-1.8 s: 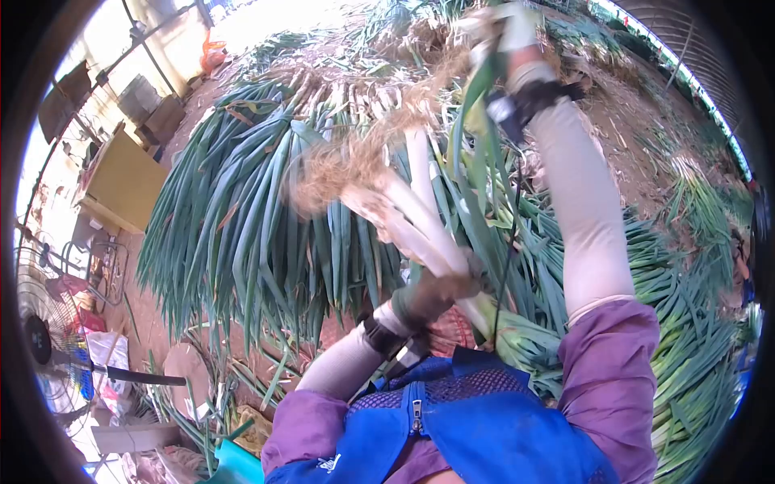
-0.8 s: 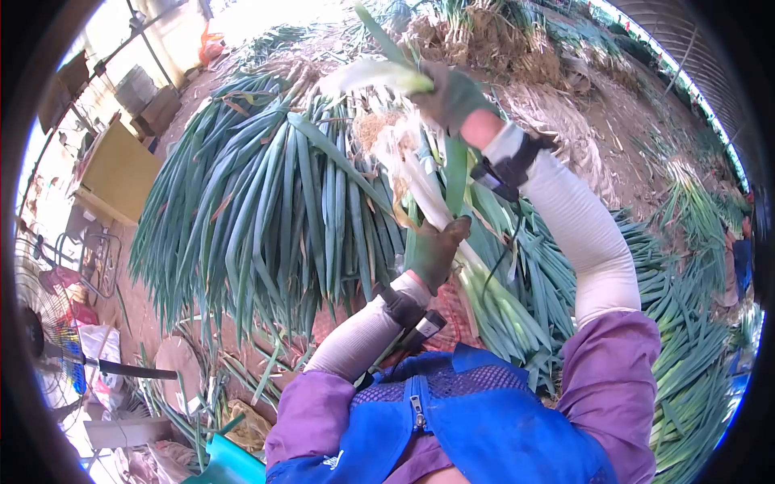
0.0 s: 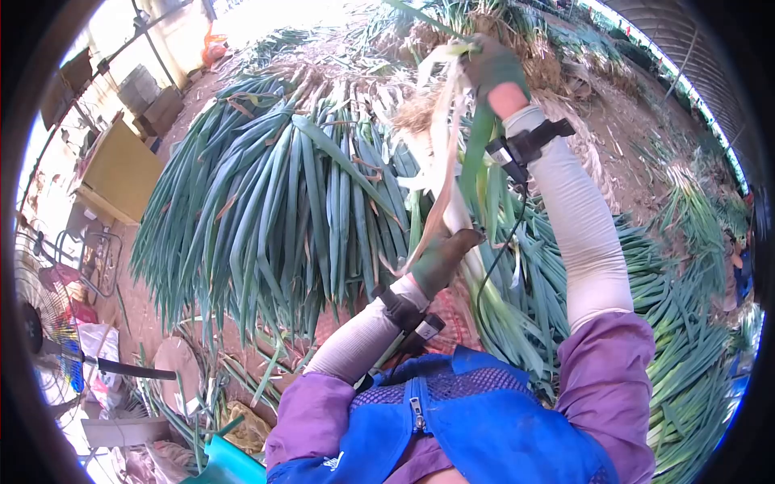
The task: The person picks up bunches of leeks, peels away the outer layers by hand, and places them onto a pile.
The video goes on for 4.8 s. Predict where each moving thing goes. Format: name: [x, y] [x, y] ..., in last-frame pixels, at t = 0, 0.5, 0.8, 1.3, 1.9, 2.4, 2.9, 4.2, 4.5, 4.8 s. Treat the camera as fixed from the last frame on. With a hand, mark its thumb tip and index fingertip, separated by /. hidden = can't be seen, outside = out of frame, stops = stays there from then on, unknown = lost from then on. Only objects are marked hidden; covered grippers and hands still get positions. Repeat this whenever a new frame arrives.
bunch of leeks: [466, 248] [475, 260] [472, 248] [477, 255] [473, 271] [481, 270] [485, 258] [199, 68] [190, 137] [328, 242]
left hand: [469, 247]/[474, 242] [474, 250]/[478, 240] [481, 244]/[490, 237] [484, 250]/[488, 239] [485, 257]/[492, 234] [501, 253]/[508, 242] [493, 246]/[499, 241] [106, 71]/[105, 61] [175, 144]/[144, 114] [326, 262]/[296, 236]
right hand: [469, 54]/[469, 44] [449, 168]/[440, 161] [466, 65]/[463, 57] [466, 173]/[445, 146] [469, 156]/[464, 149] [463, 93]/[463, 84] [507, 93]/[498, 85] [448, 145]/[446, 121] [456, 222]/[448, 220] [386, 235]/[361, 263]

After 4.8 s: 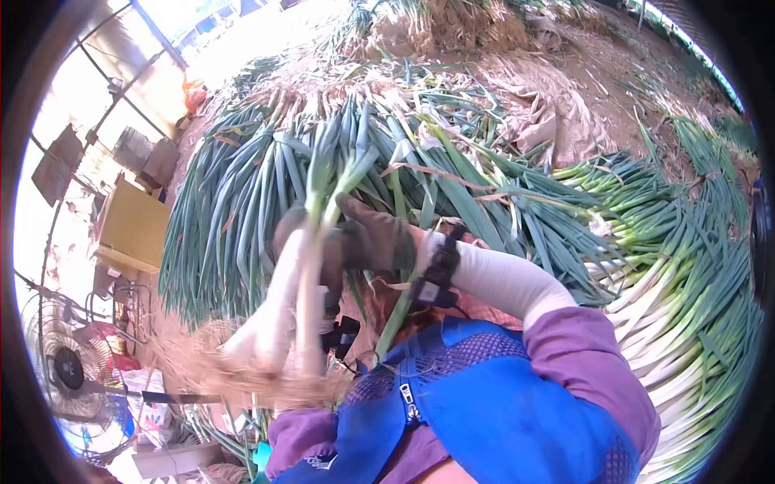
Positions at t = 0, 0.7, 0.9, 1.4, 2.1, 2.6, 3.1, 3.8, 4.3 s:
bunch of leeks: [315, 230] [618, 184] [700, 281] [667, 303] [667, 303] hidden hidden hidden hidden
bunch of leeks: hidden hidden hidden hidden [494, 180] [494, 180] [494, 180] [494, 180] [507, 192]
left hand: [307, 241]/[279, 225] [428, 228]/[421, 190] [441, 221]/[438, 187] [447, 233]/[447, 211] [419, 213]/[421, 198] [409, 178]/[409, 168] [426, 190]/[428, 179] stops
right hand: [346, 204]/[332, 234] [650, 156]/[637, 145] [710, 271]/[708, 261] [678, 341]/[680, 345] [483, 159]/[486, 159] [429, 148]/[428, 147] [482, 155]/[493, 144] [480, 178]/[484, 168] [499, 160]/[504, 157]

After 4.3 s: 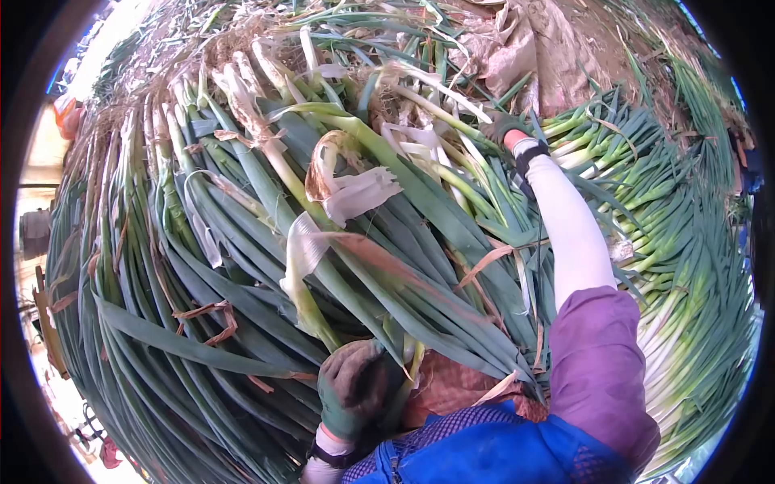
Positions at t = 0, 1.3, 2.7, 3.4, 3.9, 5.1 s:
bunch of leeks: [484, 175] [479, 180] [453, 409] [444, 399] outside [401, 483]
left hand: [378, 366]/[380, 346] [381, 360]/[377, 343] outside outside outside outside
right hand: [472, 130]/[478, 119] [457, 176]/[453, 178] [401, 319]/[415, 269] [368, 281]/[371, 247] [362, 417]/[348, 380] outside

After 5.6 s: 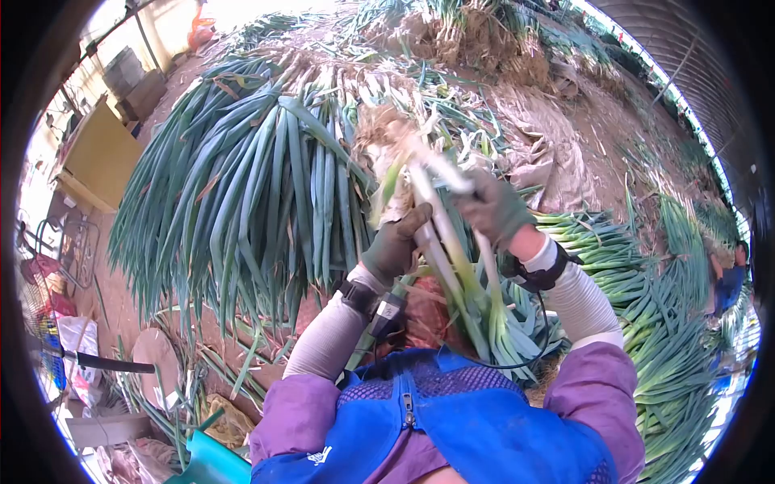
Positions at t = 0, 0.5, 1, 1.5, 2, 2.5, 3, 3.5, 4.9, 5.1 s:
bunch of leeks: [451, 248] [451, 260] [454, 262] [454, 266] [455, 272] [440, 271] [431, 269] [403, 186] [297, 213] [313, 215]
left hand: [425, 206]/[438, 208] [438, 245]/[444, 211] [455, 270]/[476, 235] [434, 235]/[450, 228] [465, 257]/[475, 247] [445, 250]/[466, 241] [427, 243]/[441, 228] [360, 94]/[371, 91] [278, 268]/[244, 236] [305, 302]/[275, 265]
right hand: [452, 198]/[463, 186] [437, 195]/[434, 187] [417, 216]/[406, 172] [461, 153]/[449, 113] [487, 60]/[490, 44] [457, 220]/[448, 213] [541, 117]/[543, 104] [530, 195]/[532, 183] [400, 203]/[362, 218] [416, 193]/[372, 196]

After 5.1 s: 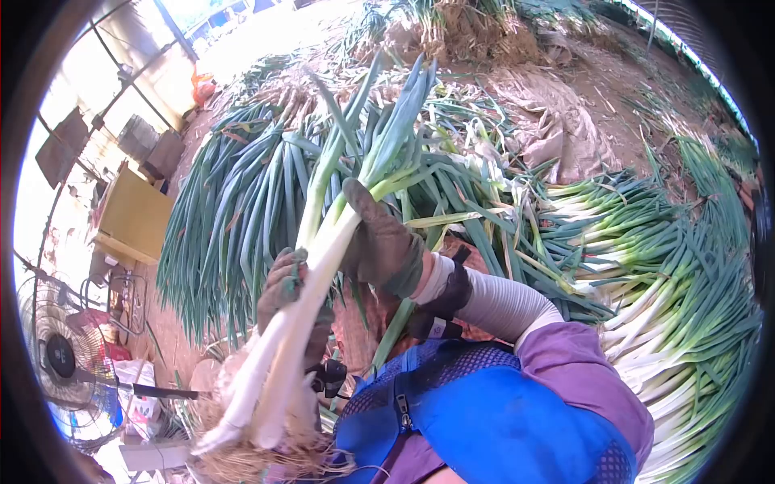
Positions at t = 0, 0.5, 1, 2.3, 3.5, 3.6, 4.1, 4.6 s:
bunch of leeks: [333, 230] [365, 209] [695, 216] [669, 338] [669, 338] [669, 338] hidden hidden
bunch of leeks: hidden hidden hidden [533, 225] [495, 191] [495, 193] [510, 162] [455, 158]
left hand: [294, 282]/[267, 256] [405, 271]/[391, 230] [413, 255]/[412, 222] [430, 258]/[435, 244] [416, 241]/[420, 240] [417, 241]/[419, 240] [419, 234]/[423, 229] [477, 201]/[486, 198]
right hand: [361, 182]/[333, 194] [397, 173]/[383, 182] [728, 202]/[729, 193] [691, 317]/[698, 328] [495, 182]/[501, 197] [492, 188]/[503, 195] [517, 167]/[525, 168] [463, 152]/[441, 133]

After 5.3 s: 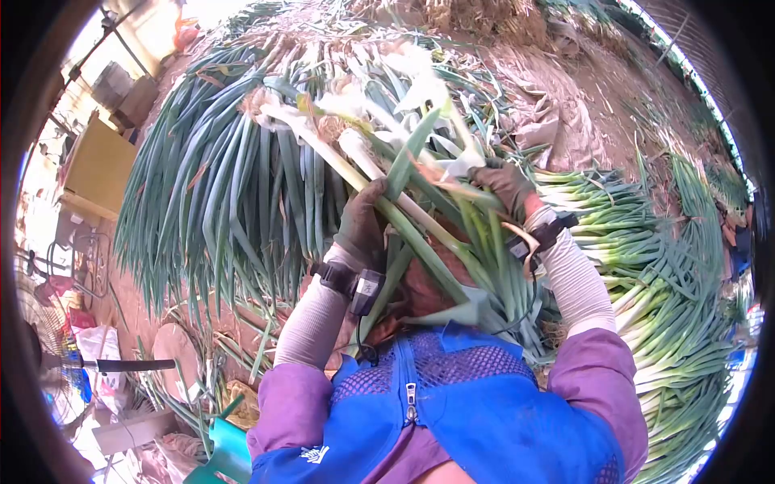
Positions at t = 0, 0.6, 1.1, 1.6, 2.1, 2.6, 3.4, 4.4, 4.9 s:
bunch of leeks: [430, 218] [428, 239] [434, 226] [419, 244] [443, 223] [449, 215] [460, 213] [457, 222] [467, 219]
left hand: [378, 185]/[395, 185] [381, 238]/[374, 226] [420, 223]/[426, 214] [405, 237]/[413, 229] [427, 203]/[433, 198] [431, 209]/[446, 192] [460, 238]/[472, 216] [470, 219]/[478, 213] [500, 225]/[502, 216]
right hand: [471, 189]/[466, 180] [493, 184]/[493, 178] [449, 257]/[454, 239] [437, 220]/[439, 214] [439, 218]/[430, 211] [542, 129]/[522, 105] [478, 44]/[469, 30] [464, 128]/[464, 123] [464, 70]/[460, 58]

